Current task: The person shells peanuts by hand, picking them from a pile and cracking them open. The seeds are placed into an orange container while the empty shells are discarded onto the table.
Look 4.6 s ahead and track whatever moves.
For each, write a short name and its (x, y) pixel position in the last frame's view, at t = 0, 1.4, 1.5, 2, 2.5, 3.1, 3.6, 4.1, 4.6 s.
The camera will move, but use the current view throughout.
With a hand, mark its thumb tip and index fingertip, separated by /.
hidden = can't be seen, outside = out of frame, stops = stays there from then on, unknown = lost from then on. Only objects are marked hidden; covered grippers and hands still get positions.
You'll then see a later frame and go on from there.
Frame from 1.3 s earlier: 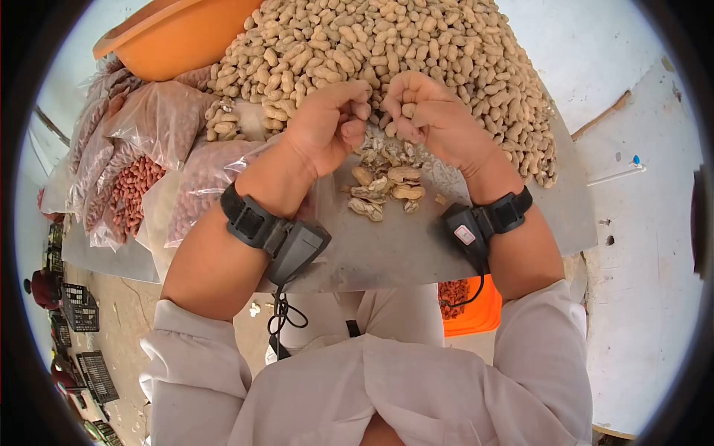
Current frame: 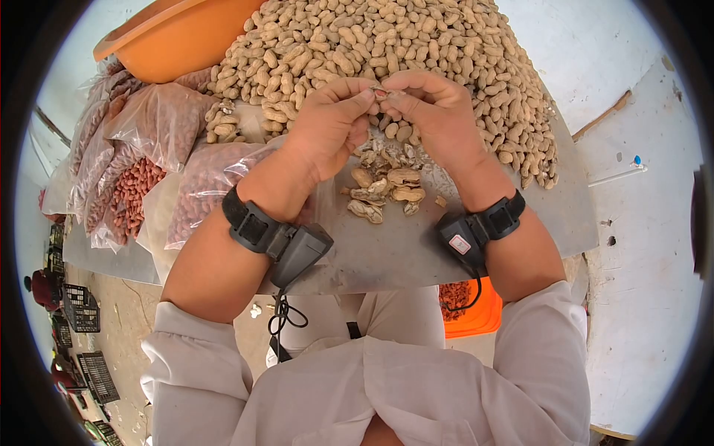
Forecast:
peanut pod: hidden hidden hidden (409, 124) (388, 98) (386, 96) hidden hidden hidden
peanut pod: hidden (392, 130) (392, 130) (392, 130) (392, 130) (392, 130) (392, 130) (386, 107) (384, 94)
left hand: (369, 91)/(378, 89) (360, 97)/(380, 95) (360, 93)/(379, 92) (368, 99)/(381, 92) (384, 102)/(386, 97) (378, 97)/(385, 97) (363, 90)/(379, 107) (377, 97)/(381, 94) (390, 104)/(391, 99)
right hand: (394, 98)/(388, 89) (408, 121)/(400, 118) (410, 131)/(403, 124) (414, 134)/(405, 125) (397, 106)/(388, 93) (397, 102)/(388, 88) (399, 122)/(389, 115) (393, 111)/(388, 106) (400, 93)/(391, 85)

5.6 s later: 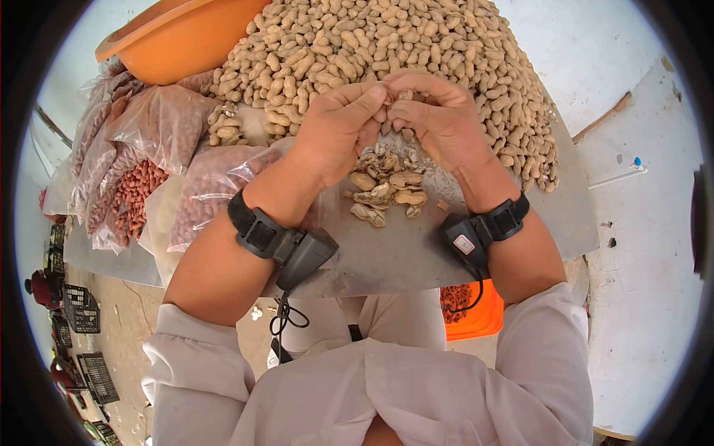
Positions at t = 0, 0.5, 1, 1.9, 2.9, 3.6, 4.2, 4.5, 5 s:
peanut pod: (399, 96) (393, 106) (390, 131) hidden hidden hidden hidden hidden hidden
empty peanut shell: (411, 196) (411, 196) (411, 196) (411, 196) (411, 196) (411, 196) (411, 196) (400, 229) (394, 243)
empty peanut shell: (406, 178) (406, 178) (406, 178) (406, 178) (406, 178) (406, 178) (406, 178) (400, 205) (398, 210)
small pale shell fragment: (413, 211) (413, 211) (413, 211) (413, 211) (413, 211) (413, 211) (413, 211) (402, 246) (396, 262)
left hand: (378, 87)/(386, 105) (368, 101)/(375, 108) (346, 96)/(363, 84) (360, 98)/(372, 90) (366, 113)/(378, 105) (373, 116)/(386, 109) (383, 127)/(396, 119) (387, 129)/(400, 122) (396, 132)/(407, 121)
right hand: (399, 108)/(392, 88) (395, 117)/(382, 97) (396, 142)/(378, 128) (394, 128)/(382, 125) (383, 147)/(379, 142) (426, 132)/(422, 131) (418, 139)/(416, 136) (414, 160)/(411, 156) (410, 153)/(402, 147)

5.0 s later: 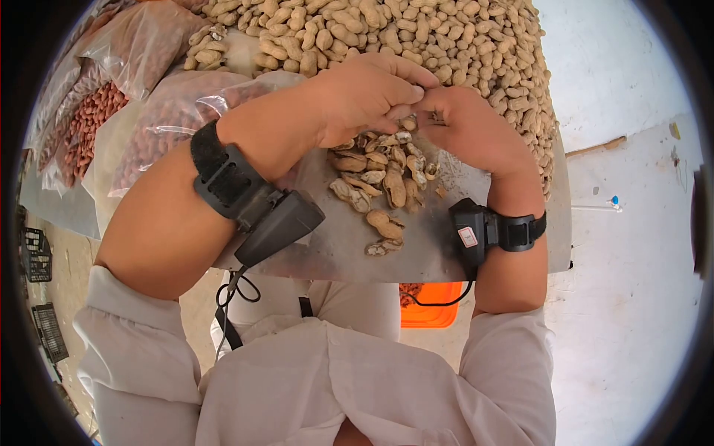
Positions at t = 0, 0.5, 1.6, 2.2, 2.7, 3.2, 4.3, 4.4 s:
peanut pod: hidden (430, 60) (443, 55) (422, 55) (416, 65) (419, 69) hidden hidden
left hand: (421, 96)/(433, 89) (416, 51)/(418, 49) (429, 40)/(434, 57) (405, 44)/(413, 52) (399, 48)/(390, 57) (406, 61)/(400, 71) (408, 37)/(411, 37) (420, 44)/(420, 49)
right hand: (425, 125)/(416, 116) (446, 65)/(436, 54) (437, 61)/(436, 46) (425, 69)/(420, 48) (416, 78)/(413, 52) (420, 78)/(422, 65) (434, 70)/(432, 21) (431, 74)/(436, 18)

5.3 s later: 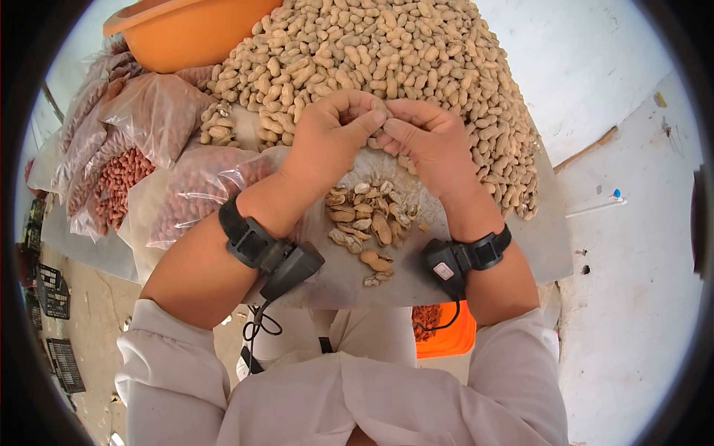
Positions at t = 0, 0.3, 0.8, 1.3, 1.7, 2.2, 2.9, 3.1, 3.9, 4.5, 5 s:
peanut pod: (384, 118) (381, 116) (388, 116) (374, 121) (370, 120) (365, 127) (384, 121) hidden hidden hidden hidden
peanut pod: hidden hidden hidden hidden hidden hidden hidden hidden (387, 146) (382, 113) (381, 119)
handful of red peanut kernels: hidden hidden hidden (353, 133) (355, 134) (359, 144) (344, 133) (315, 108) (331, 113) hidden hidden
left hand: (380, 115)/(382, 111) (380, 120)/(378, 122) (378, 116)/(381, 116) (359, 110)/(373, 113) (356, 103)/(371, 119) (355, 103)/(369, 124) (343, 86)/(374, 106) (307, 75)/(340, 79) (324, 79)/(354, 91) (384, 115)/(387, 114) (379, 123)/(383, 124)
right hand: (392, 118)/(385, 110) (386, 129)/(383, 127) (398, 115)/(388, 117) (384, 127)/(383, 112) (387, 124)/(384, 109) (377, 135)/(374, 121) (390, 128)/(390, 114) (375, 170)/(362, 158) (385, 148)/(375, 136) (398, 117)/(391, 108) (386, 131)/(380, 111)

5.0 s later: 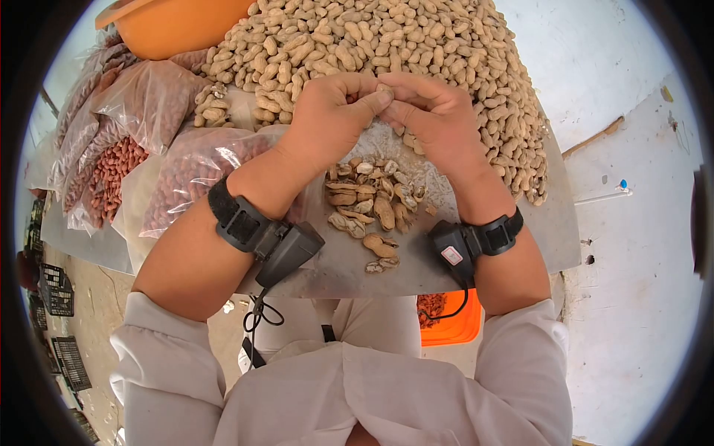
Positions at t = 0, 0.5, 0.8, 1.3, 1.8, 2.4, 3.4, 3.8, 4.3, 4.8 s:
peanut pod: (385, 93) (386, 90) (392, 86) (405, 79) (368, 105) hidden hidden hidden hidden hidden
peanut pod: hidden hidden hidden hidden hidden hidden (362, 159) (402, 88) (386, 95) (382, 92)
handful of red peanut kernels: hidden hidden hidden (360, 122) (361, 124) (336, 97) (317, 83) (334, 87) (358, 94) (355, 91)
left hand: (383, 97)/(387, 99) (384, 90)/(390, 99) (377, 81)/(386, 87) (374, 87)/(392, 107) (364, 81)/(378, 109) (333, 61)/(352, 80) (311, 53)/(333, 65) (385, 83)/(391, 81) (386, 97)/(388, 97) (383, 86)/(388, 88)
right hand: (390, 106)/(384, 84) (387, 101)/(380, 82) (399, 92)/(393, 70) (415, 84)/(408, 59) (387, 111)/(380, 93) (409, 127)/(397, 119) (361, 148)/(357, 146) (414, 78)/(400, 75) (388, 104)/(379, 85) (391, 99)/(386, 79)

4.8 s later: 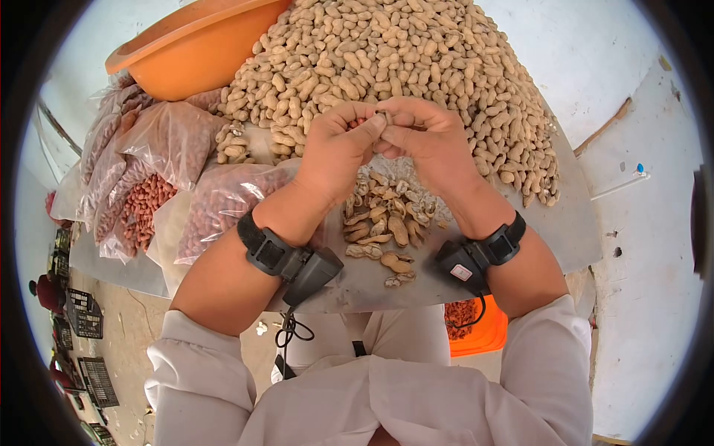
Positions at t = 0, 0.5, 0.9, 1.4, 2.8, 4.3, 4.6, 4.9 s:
peanut pod: hidden hidden hidden hidden (377, 116) (378, 114) (377, 198) (377, 198)
handful of red peanut kernels: (356, 123) (358, 136) (364, 145) (343, 137) (353, 124) (355, 145) (336, 124) (341, 124)
left hand: (380, 115)/(386, 116) (364, 115)/(376, 121) (362, 121)/(365, 133) (353, 108)/(369, 109) (377, 118)/(381, 119) (361, 112)/(367, 126) (333, 95)/(351, 99) (337, 96)/(359, 100)
right hand: (389, 126)/(382, 108) (394, 130)/(383, 105) (391, 131)/(372, 116) (409, 147)/(398, 129) (387, 122)/(382, 124) (393, 122)/(392, 110) (407, 156)/(403, 151) (429, 174)/(424, 167)

